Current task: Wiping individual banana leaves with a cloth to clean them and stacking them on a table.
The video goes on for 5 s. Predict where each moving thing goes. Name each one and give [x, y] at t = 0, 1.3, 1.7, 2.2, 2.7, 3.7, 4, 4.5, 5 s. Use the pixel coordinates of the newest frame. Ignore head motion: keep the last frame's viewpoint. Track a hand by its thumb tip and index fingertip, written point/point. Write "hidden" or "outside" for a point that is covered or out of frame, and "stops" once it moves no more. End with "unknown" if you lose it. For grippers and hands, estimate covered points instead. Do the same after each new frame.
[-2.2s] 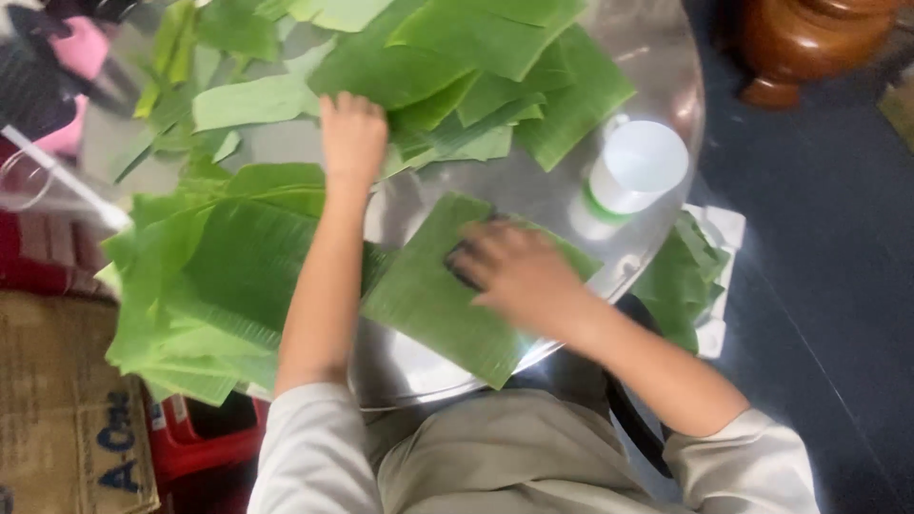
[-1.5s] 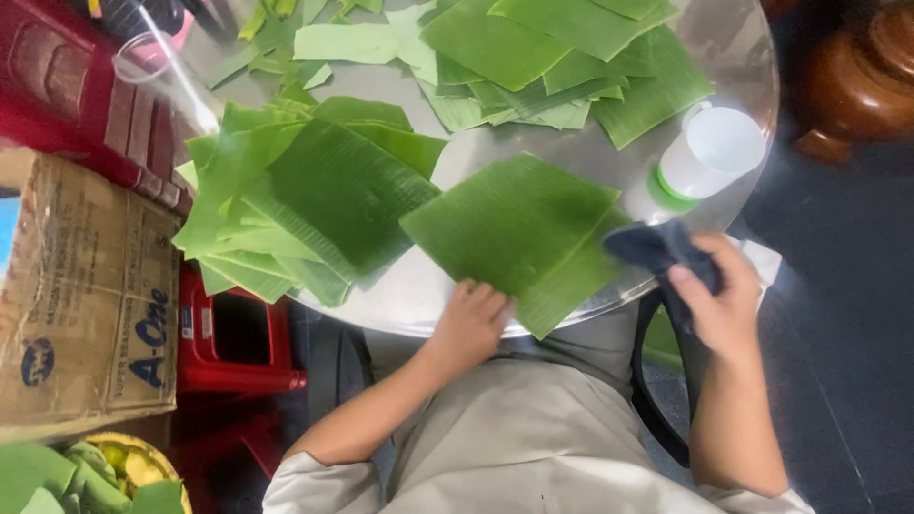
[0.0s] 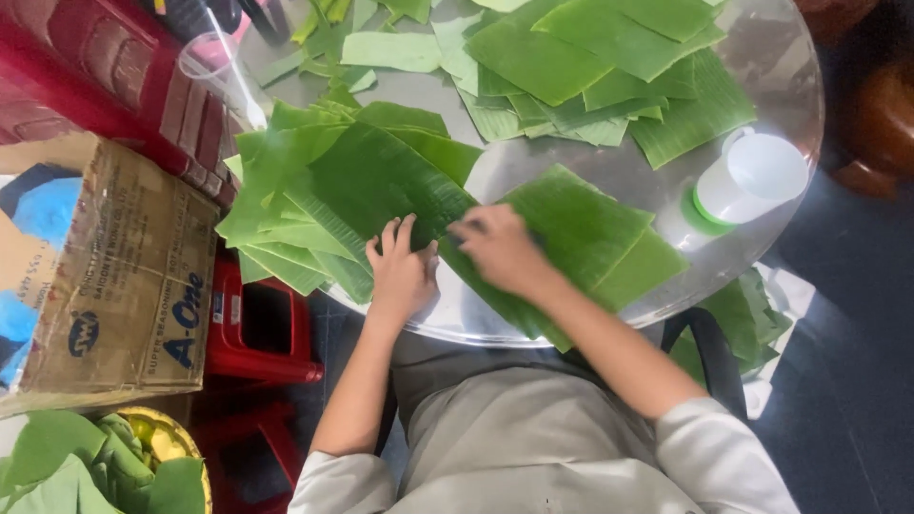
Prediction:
dark blue cloth: [493, 236] [538, 299] [501, 258] [602, 221] [628, 220] [489, 246] [483, 253] [607, 204] [698, 277]
cut banana leaf piece: [554, 243] [546, 242] [544, 240] [529, 241] [531, 244] [550, 240] [554, 244] [540, 252] [562, 255]
left hand: [433, 262]/[436, 251] [442, 262]/[435, 247] [438, 257]/[432, 244] [461, 270]/[432, 243] [459, 272]/[432, 246] [449, 269]/[433, 245] [434, 262]/[434, 248] [458, 263]/[438, 235] [451, 227]/[467, 229]
right hand: [469, 239]/[461, 227] [514, 310]/[506, 301] [478, 261]/[472, 240] [582, 222]/[582, 208] [610, 216]/[616, 195] [463, 256]/[450, 242] [462, 267]/[446, 254] [603, 206]/[599, 187] [722, 279]/[731, 255]

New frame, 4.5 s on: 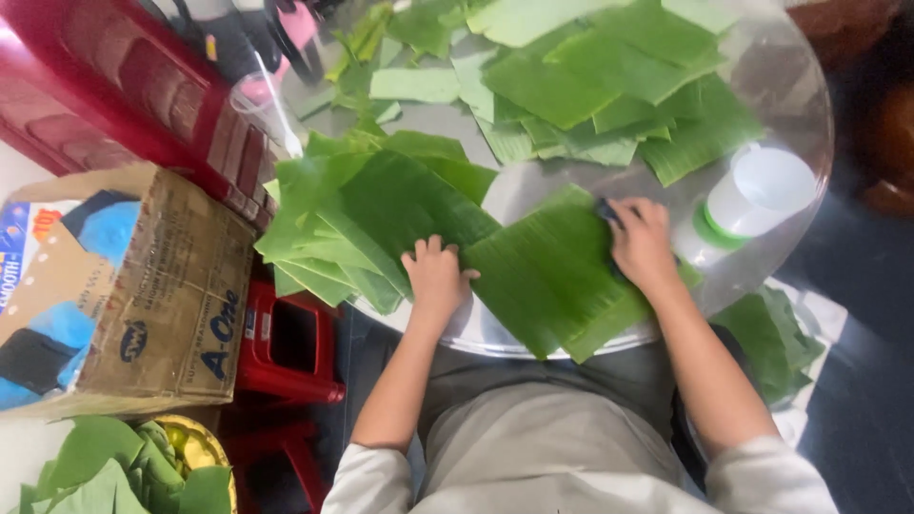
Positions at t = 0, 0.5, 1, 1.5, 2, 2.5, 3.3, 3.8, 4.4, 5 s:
dark blue cloth: [620, 226] [720, 298] [844, 347] [540, 224] [528, 227] [530, 229] [546, 262] [575, 301] [618, 222] [635, 215]
cut banana leaf piece: [554, 268] [574, 269] [606, 241] [592, 269] [593, 268] [593, 269] [584, 266] [579, 260] [569, 273] [572, 271]
left hand: [475, 279]/[455, 253] [468, 244]/[483, 246] [518, 206]/[535, 223] [482, 235]/[488, 225] [482, 238]/[486, 234] [481, 240]/[488, 226] [483, 240]/[490, 231] [498, 250]/[488, 228] stops
right hand: [614, 223]/[609, 205] [733, 290]/[740, 266] [868, 358]/[877, 322] [526, 229]/[513, 204] [513, 245]/[494, 230] [513, 244]/[498, 232] [534, 274]/[516, 278] [564, 303]/[548, 311] [601, 227]/[587, 205] [607, 226]/[598, 200]

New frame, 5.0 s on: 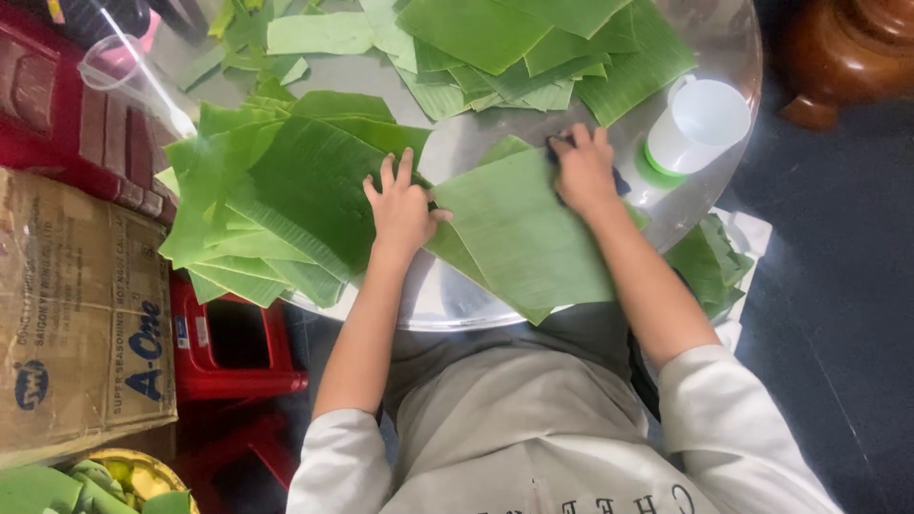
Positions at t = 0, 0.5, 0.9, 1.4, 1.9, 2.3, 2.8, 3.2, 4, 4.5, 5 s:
dark blue cloth: [586, 163] [589, 168] [484, 217] [525, 230] [551, 187] [506, 188] [592, 206] [574, 213] [505, 252] [531, 278] [515, 255]
left hand: [449, 221]/[433, 203] [442, 218]/[432, 205] [428, 220]/[430, 206] [461, 232]/[444, 209] [466, 242]/[449, 224] [468, 245]/[449, 220] [470, 249]/[453, 217] [473, 261]/[451, 222] [469, 258]/[451, 218] [466, 231]/[449, 220] [486, 271]/[471, 226]
right hand: [559, 177]/[547, 151] [565, 176]/[550, 150] [479, 240]/[452, 221] [517, 227]/[495, 215] [532, 194]/[513, 176] [483, 206]/[465, 189] [562, 210]/[549, 187] [558, 224]/[539, 198] [463, 253]/[465, 224] [493, 281]/[482, 256] [492, 248]/[493, 217]

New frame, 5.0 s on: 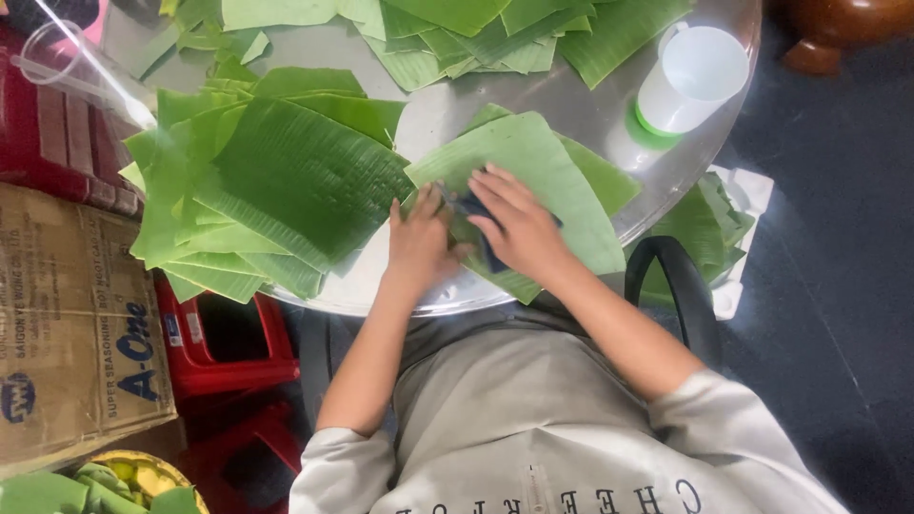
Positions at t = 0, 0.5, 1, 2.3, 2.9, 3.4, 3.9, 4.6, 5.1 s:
dark blue cloth: [497, 228] [478, 190] [497, 156] [443, 164] [485, 202] [584, 228] [447, 161] [579, 221] [626, 258]
cut banana leaf piece: [521, 193] [497, 160] [490, 168] [502, 165] [492, 163] [486, 168] [507, 172] [498, 174] [392, 173]
left hand: [469, 246]/[451, 200] [452, 226]/[428, 184] [456, 227]/[417, 168] [457, 232]/[370, 144] [452, 235]/[376, 146] [416, 184]/[385, 143] [415, 194]/[391, 167] [405, 168]/[413, 153] [256, 186]/[267, 170]
right hand: [473, 223]/[471, 189] [450, 199]/[437, 165] [487, 157]/[465, 126] [419, 173]/[396, 160] [467, 212]/[450, 187] [592, 236]/[568, 219] [430, 163]/[415, 140] [587, 233]/[566, 209] [635, 261]/[608, 232]

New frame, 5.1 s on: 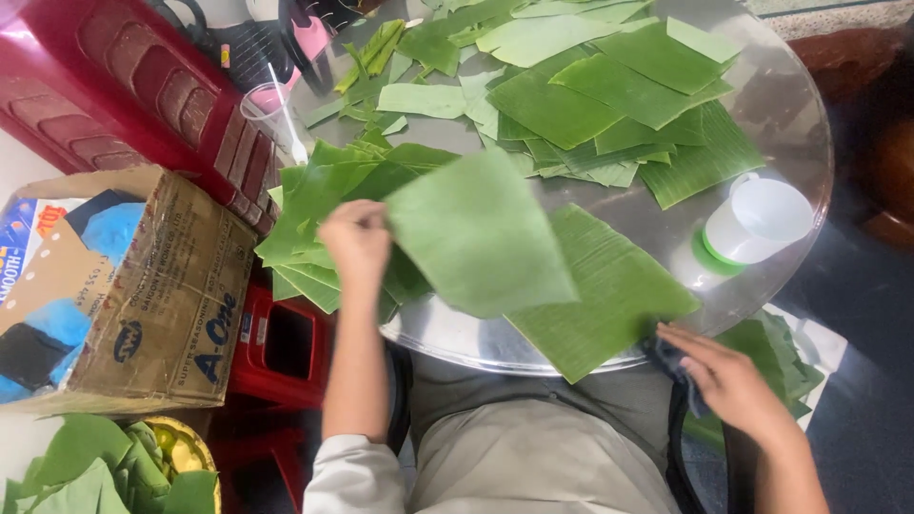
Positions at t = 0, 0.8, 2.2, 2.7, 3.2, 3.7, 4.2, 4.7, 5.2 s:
dark blue cloth: [674, 360] [700, 351] [691, 328] [689, 325] [698, 326] [734, 271] [702, 251] [546, 282] [581, 237]
cut banana leaf piece: [478, 236] [401, 234] [401, 234] [370, 199] [356, 193] stops
cut banana leaf piece: [550, 106] [554, 104] [595, 273] [595, 273] [595, 274] [566, 271] [570, 274] [577, 262] [564, 270]
white mug with green base: [754, 223] [754, 223] [754, 223] [754, 223] [754, 223] [770, 195] [790, 167] [783, 168] [783, 168]
stack of banana leaves: [350, 228] [350, 228] [350, 228] [373, 224] stops
left hand: [373, 220]/[386, 209] [553, 170]/[562, 146] [438, 301]/[450, 285] [419, 268]/[420, 243] [510, 278]/[512, 255] [529, 331]/[523, 302] [523, 337]/[516, 286] [528, 342]/[497, 265] [529, 344]/[504, 265]
right hand: [682, 365]/[660, 331] [722, 338]/[713, 331] [713, 319]/[711, 317] [708, 318]/[706, 317] [718, 313]/[715, 317] [750, 245]/[748, 241] [704, 229]/[708, 220] [513, 286]/[499, 266] [558, 239]/[545, 213]

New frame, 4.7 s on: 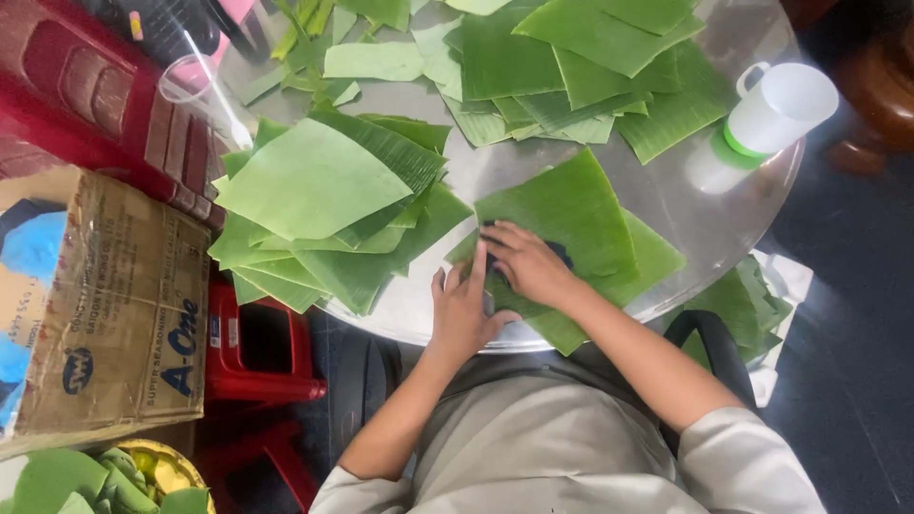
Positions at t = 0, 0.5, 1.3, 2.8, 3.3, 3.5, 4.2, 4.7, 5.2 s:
dark blue cloth: [531, 257] [563, 206] [528, 271] [550, 274] [580, 245] [532, 292] [564, 304] [547, 263] [527, 263]
cut banana leaf piece: [560, 231] [547, 240] [557, 242] [555, 237] [546, 243] [549, 239] stops
left hand: [518, 322]/[478, 246] [519, 324]/[486, 245] [464, 235]/[465, 178] [503, 316]/[490, 244] [499, 318]/[482, 216] [498, 323]/[481, 218] [498, 325]/[486, 219] [498, 324]/[478, 214] [496, 324]/[477, 215]
right hand: [497, 265]/[480, 245] [539, 210]/[523, 183] [503, 283]/[486, 265] [541, 277]/[514, 280] [544, 245]/[529, 233] [511, 301]/[499, 284] [548, 316]/[535, 303] [515, 273]/[506, 262] [496, 285]/[487, 273]

